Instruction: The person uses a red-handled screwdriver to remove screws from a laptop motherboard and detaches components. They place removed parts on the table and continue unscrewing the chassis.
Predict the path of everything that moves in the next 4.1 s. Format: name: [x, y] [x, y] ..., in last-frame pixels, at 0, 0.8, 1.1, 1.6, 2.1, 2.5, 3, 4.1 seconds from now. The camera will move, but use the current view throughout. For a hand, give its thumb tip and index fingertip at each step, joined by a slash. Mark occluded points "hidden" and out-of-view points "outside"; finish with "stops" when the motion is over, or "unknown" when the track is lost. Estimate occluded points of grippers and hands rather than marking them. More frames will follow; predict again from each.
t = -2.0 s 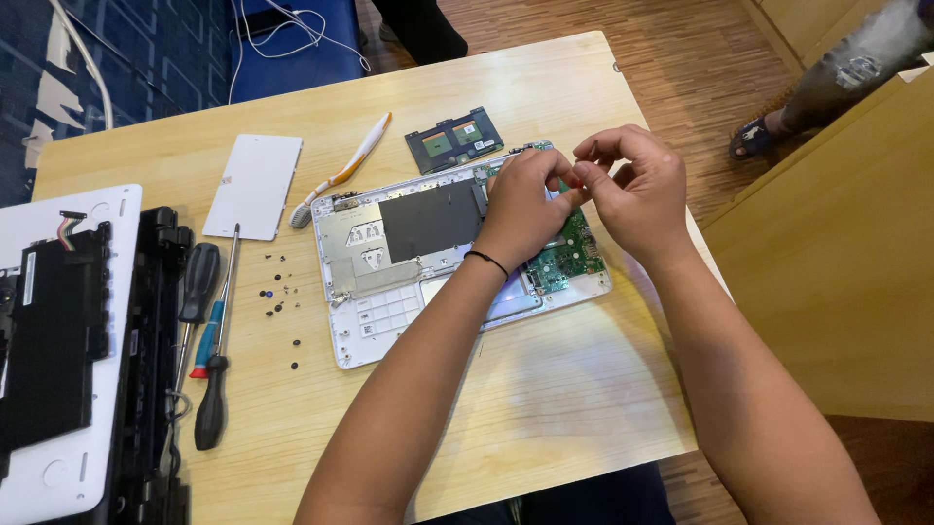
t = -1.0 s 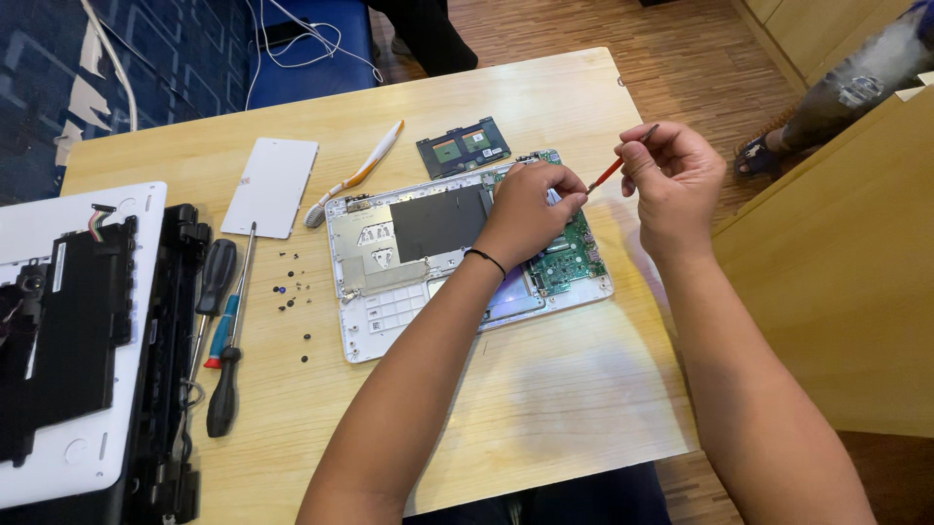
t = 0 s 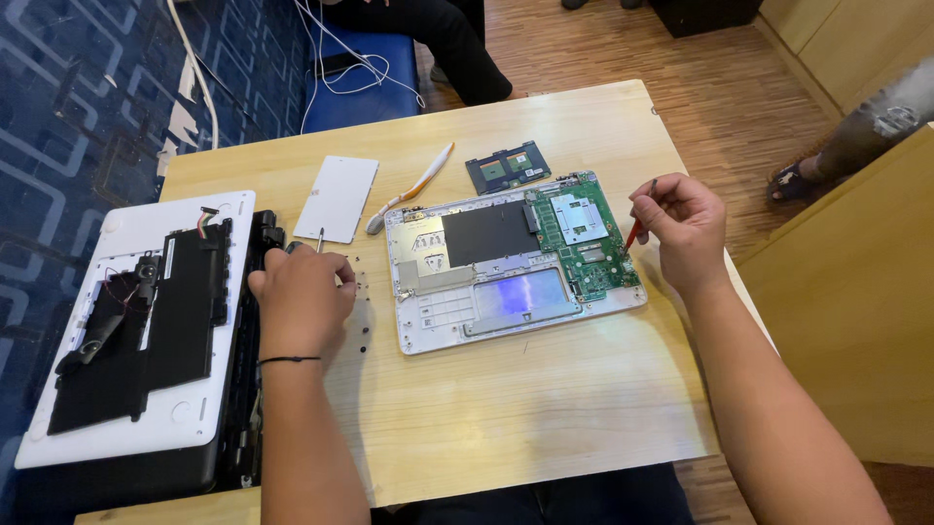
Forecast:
red-handled screwdriver: [633, 233] [638, 252] [635, 255] [637, 261] [637, 262] [635, 261] hidden [636, 259]
left hand: [345, 288]/[346, 290] [347, 283]/[343, 288] [390, 255]/[390, 253] [612, 251]/[621, 232] [624, 272]/[630, 260] [638, 274]/[633, 261] [634, 275]/[635, 270] [636, 282]/[632, 268]
right hand: [635, 196]/[638, 194] [637, 228]/[646, 224] [632, 232]/[647, 227] [622, 250]/[650, 245] [624, 250]/[654, 246] [621, 248]/[654, 247] [622, 245]/[655, 249] [634, 255]/[627, 244]

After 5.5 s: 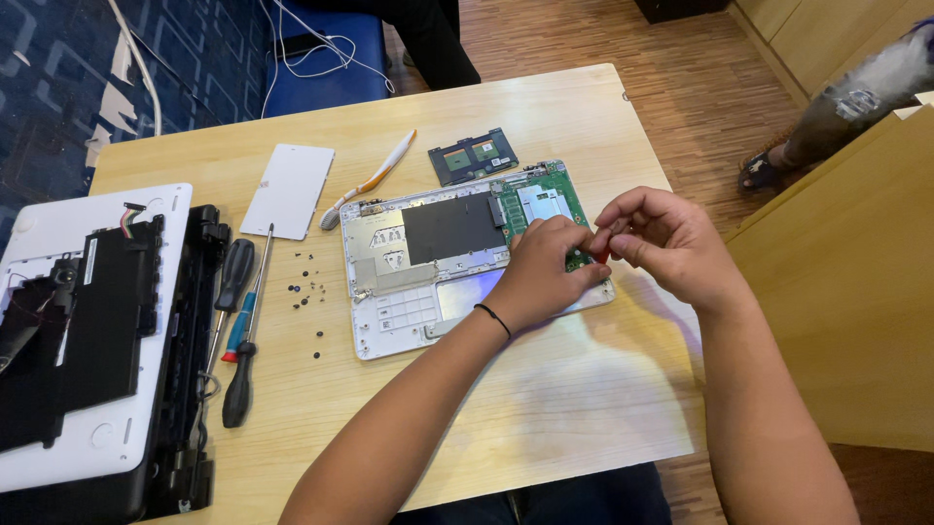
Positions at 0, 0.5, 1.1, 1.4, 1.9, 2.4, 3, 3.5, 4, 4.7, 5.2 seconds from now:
red-handled screwdriver: [604, 251] [609, 249] [615, 240] [619, 231] [631, 217] [634, 214] [632, 215] [606, 215] [610, 211] [640, 193] [639, 182]
green motherboard: [547, 211] [547, 211] [547, 211] [547, 211] [547, 211] [547, 211] [547, 211] [547, 211] [558, 224] [528, 188] [545, 190]
left hand: [608, 273]/[599, 259] [605, 271]/[603, 258] [595, 262]/[602, 248] [595, 270]/[596, 264] [491, 217]/[500, 209] [297, 281]/[310, 304] [327, 264]/[332, 255] [492, 255]/[479, 190] [516, 193]/[499, 182] [478, 193]/[462, 169] [493, 186]/[485, 159]
right hand: [604, 243]/[598, 224] [608, 243]/[599, 231] [622, 226]/[617, 213] [631, 216]/[629, 202] [652, 185]/[654, 175] [649, 187]/[653, 181] [648, 187]/[653, 180] [626, 182]/[620, 183] [626, 178]/[616, 179] [668, 159]/[655, 165] [633, 180]/[639, 156]

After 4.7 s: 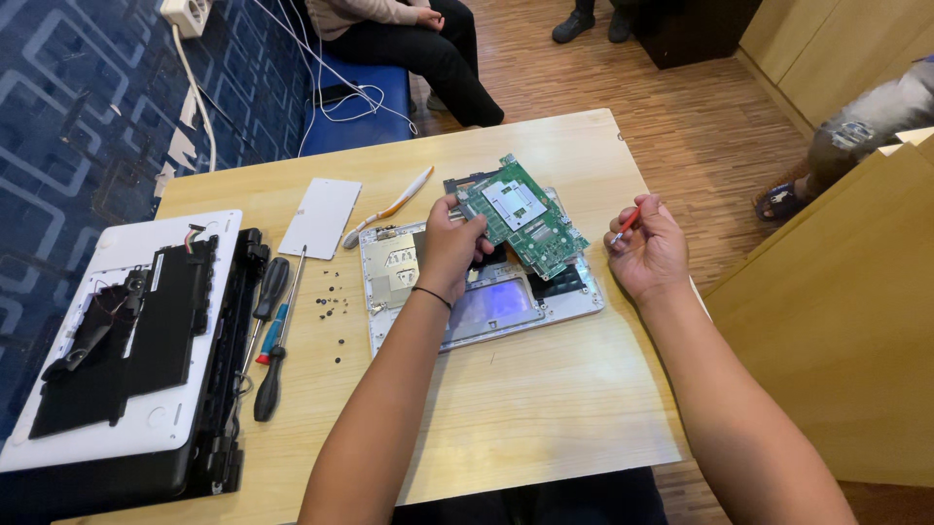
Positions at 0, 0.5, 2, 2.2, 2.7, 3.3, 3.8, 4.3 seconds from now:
red-handled screwdriver: [628, 222] [624, 211] [593, 218] [608, 219] [613, 231] [605, 233] [608, 225] [589, 236]
green motherboard: [522, 216] [540, 218] [521, 204] [437, 163] [318, 201] [317, 208] stops
white laptop chassis: [479, 277] [479, 277] [479, 277] [479, 277] [479, 277] [479, 277] [476, 278] [518, 327]
left hand: [480, 221]/[468, 200] [496, 215]/[489, 192] [477, 205]/[469, 189] [399, 185]/[382, 175] [310, 218]/[300, 208] [312, 222]/[297, 213] [439, 246]/[445, 219] [447, 277]/[454, 260]
right hand: [650, 192]/[639, 197] [619, 210]/[623, 189] [573, 245]/[568, 227] [592, 224]/[588, 182] [619, 208]/[612, 202] [608, 208]/[611, 202] [613, 205]/[620, 208] [597, 213]/[598, 217]

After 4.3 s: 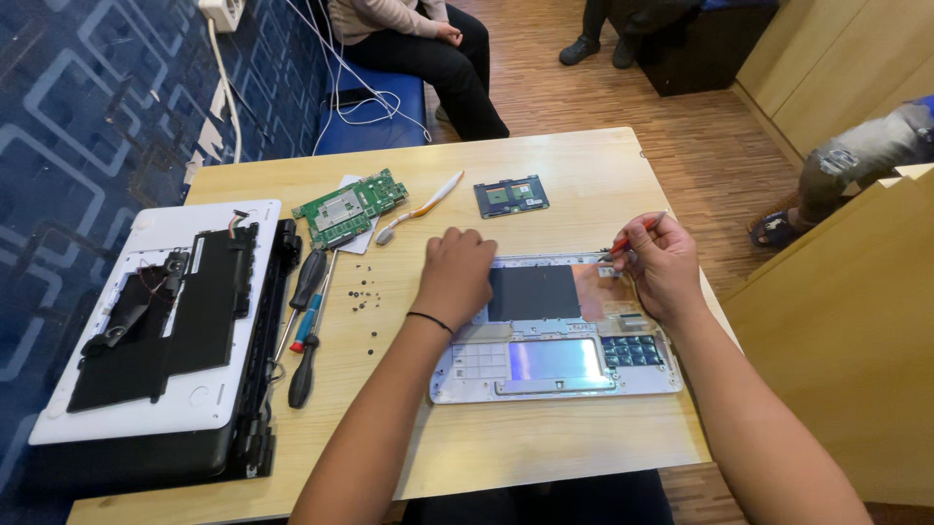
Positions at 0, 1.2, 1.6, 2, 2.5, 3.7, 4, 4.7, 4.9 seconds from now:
red-handled screwdriver: [623, 242] [459, 269] [457, 265] [456, 260] [455, 254] [455, 261] [464, 253] [470, 260] [469, 262]
left hand: [481, 274]/[488, 259] [453, 281]/[451, 268] [457, 281]/[464, 270] [466, 279]/[463, 274] [468, 279]/[457, 271] [464, 280]/[459, 260] [454, 277]/[452, 273] [411, 271]/[414, 254] [436, 252]/[439, 240]
right hand: [633, 221]/[633, 225] [454, 258]/[459, 254] [446, 261]/[452, 266] [454, 260]/[446, 245] [446, 257]/[444, 250] [453, 255]/[452, 247] [470, 238]/[475, 232] [465, 247]/[471, 239] [464, 249]/[470, 243]

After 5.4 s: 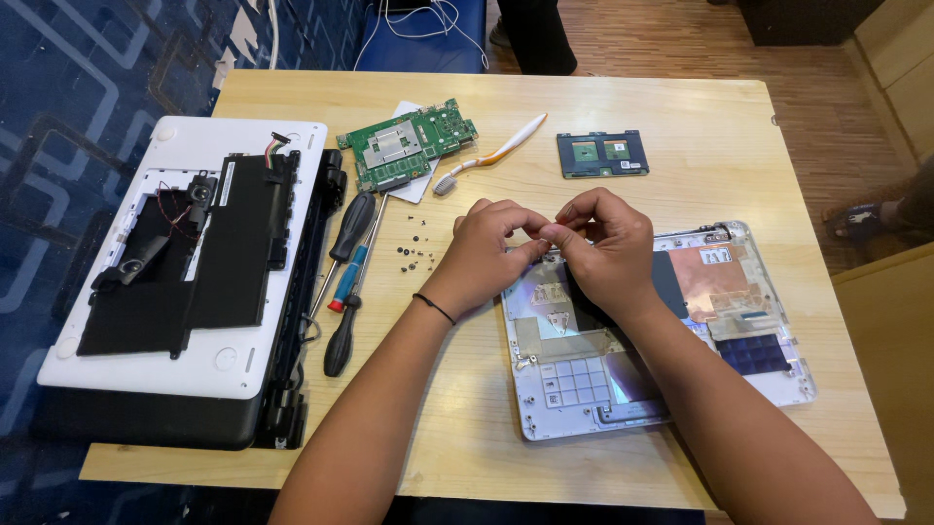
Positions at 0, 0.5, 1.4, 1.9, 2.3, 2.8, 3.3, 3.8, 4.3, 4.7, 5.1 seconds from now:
red-handled screwdriver: hidden hidden [548, 237] [552, 235] [552, 236] [554, 235] [552, 232] [556, 232] [588, 203] [624, 187] [768, 200]
left hand: [548, 244]/[550, 234] [550, 251]/[550, 241] [541, 257]/[545, 251] [538, 248]/[544, 249] [539, 253]/[543, 251] [551, 254]/[555, 245] [552, 247]/[549, 240] [545, 246]/[547, 234] [483, 223]/[485, 220] [451, 226]/[458, 217] [570, 280]/[590, 246]
right hand: [546, 222]/[566, 221] [538, 234]/[545, 236] [555, 224]/[547, 221] [553, 226]/[545, 226] [558, 225]/[548, 225] [554, 227]/[546, 226] [555, 222]/[545, 217] [567, 210]/[563, 205] [610, 181]/[613, 175] [651, 160]/[657, 157] [798, 172]/[814, 170]

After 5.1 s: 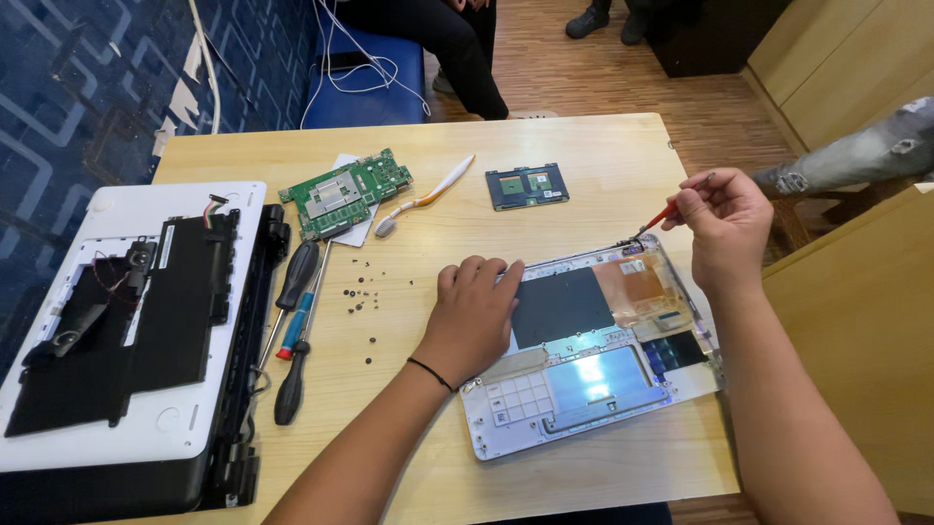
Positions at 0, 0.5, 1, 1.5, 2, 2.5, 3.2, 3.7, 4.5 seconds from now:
red-handled screwdriver: [661, 216] [650, 232] [621, 246] [613, 249] [625, 245] [619, 242] [624, 232] [626, 241] [626, 250]
white laptop chassis: [584, 344] [581, 348] [546, 354] stops
left hand: [506, 304]/[518, 271] [473, 292]/[512, 271] [439, 293]/[489, 278] [523, 287]/[547, 268] [616, 256]/[615, 243] [610, 256]/[606, 242] [596, 260]/[598, 253] [550, 244]/[556, 246] [618, 262]/[616, 254]
right hand: [680, 190]/[691, 188] [650, 210]/[665, 210] [624, 223]/[634, 221] [609, 229]/[623, 226] [626, 239]/[612, 232] [615, 240]/[612, 220] [640, 215]/[643, 202] [633, 220]/[636, 211] [620, 241]/[620, 243]

